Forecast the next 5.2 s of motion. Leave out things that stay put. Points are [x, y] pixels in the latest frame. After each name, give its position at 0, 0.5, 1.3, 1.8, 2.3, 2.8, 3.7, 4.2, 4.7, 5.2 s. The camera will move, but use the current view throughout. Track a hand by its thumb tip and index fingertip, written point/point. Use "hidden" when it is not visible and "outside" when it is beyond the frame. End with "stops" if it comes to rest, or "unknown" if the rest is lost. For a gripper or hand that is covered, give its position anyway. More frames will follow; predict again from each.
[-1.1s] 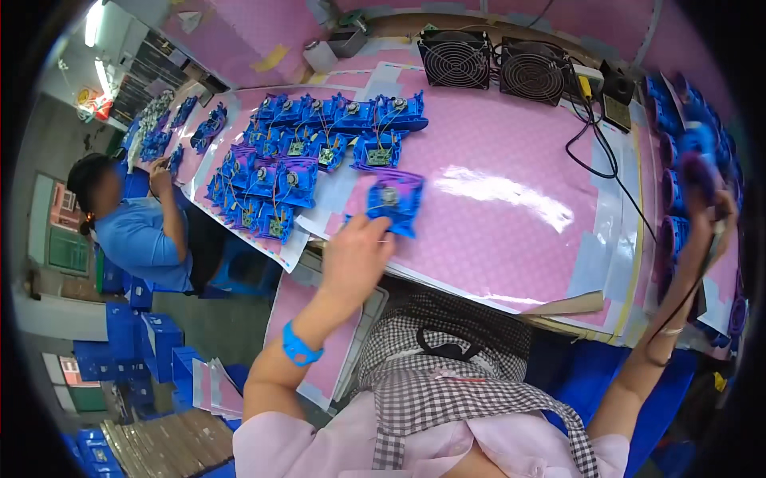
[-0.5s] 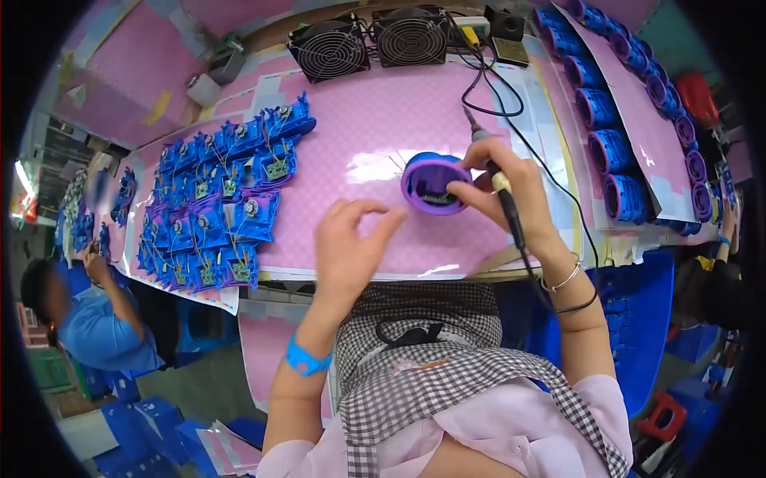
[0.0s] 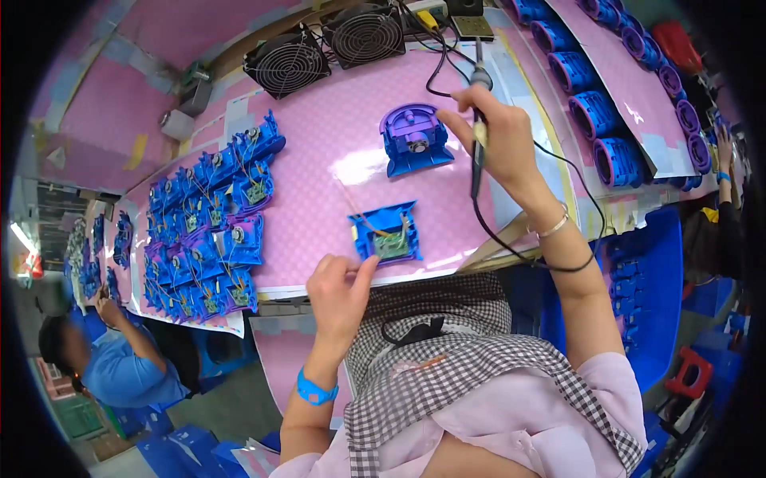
soldering iron: [480, 117] [431, 114] [506, 204] [455, 236] [575, 162] [483, 210] [476, 217] [493, 207] [494, 202] [497, 200]
blue and purple casing half with speaker: [414, 139] [391, 124] [394, 175] stops
left hand: [384, 252]/[366, 261] [372, 267]/[359, 276] [283, 240]/[288, 258] [388, 264]/[395, 273] [49, 337]/[29, 296] [364, 201]/[362, 196] [374, 200]/[373, 193] [382, 199]/[380, 193] [397, 197]/[392, 181] [343, 199]/[329, 189]
right hand: [435, 118]/[457, 108] [411, 130]/[418, 108] [488, 204]/[508, 200] [402, 253]/[433, 244] [619, 150]/[559, 130] [465, 212]/[459, 195] [459, 214]/[454, 197] [465, 211]/[461, 195] [472, 199]/[467, 185] [470, 199]/[465, 184]

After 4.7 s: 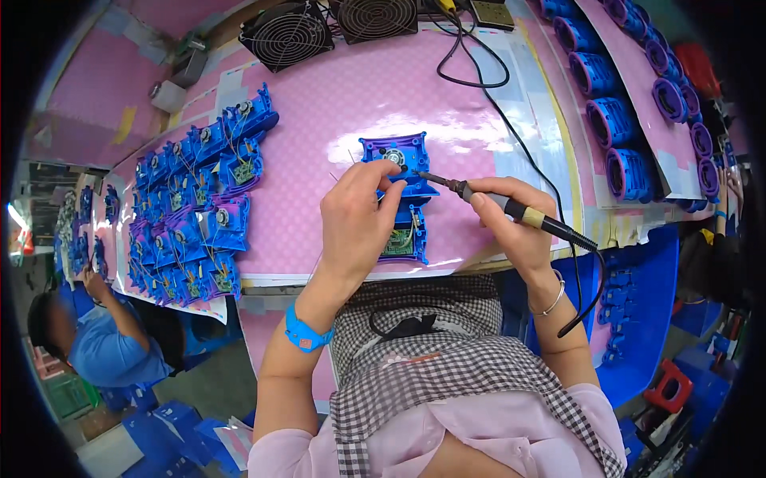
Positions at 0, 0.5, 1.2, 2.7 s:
left hand: [396, 187]/[392, 169] [337, 185]/[322, 174] [371, 191]/[363, 184] [398, 188]/[399, 178]

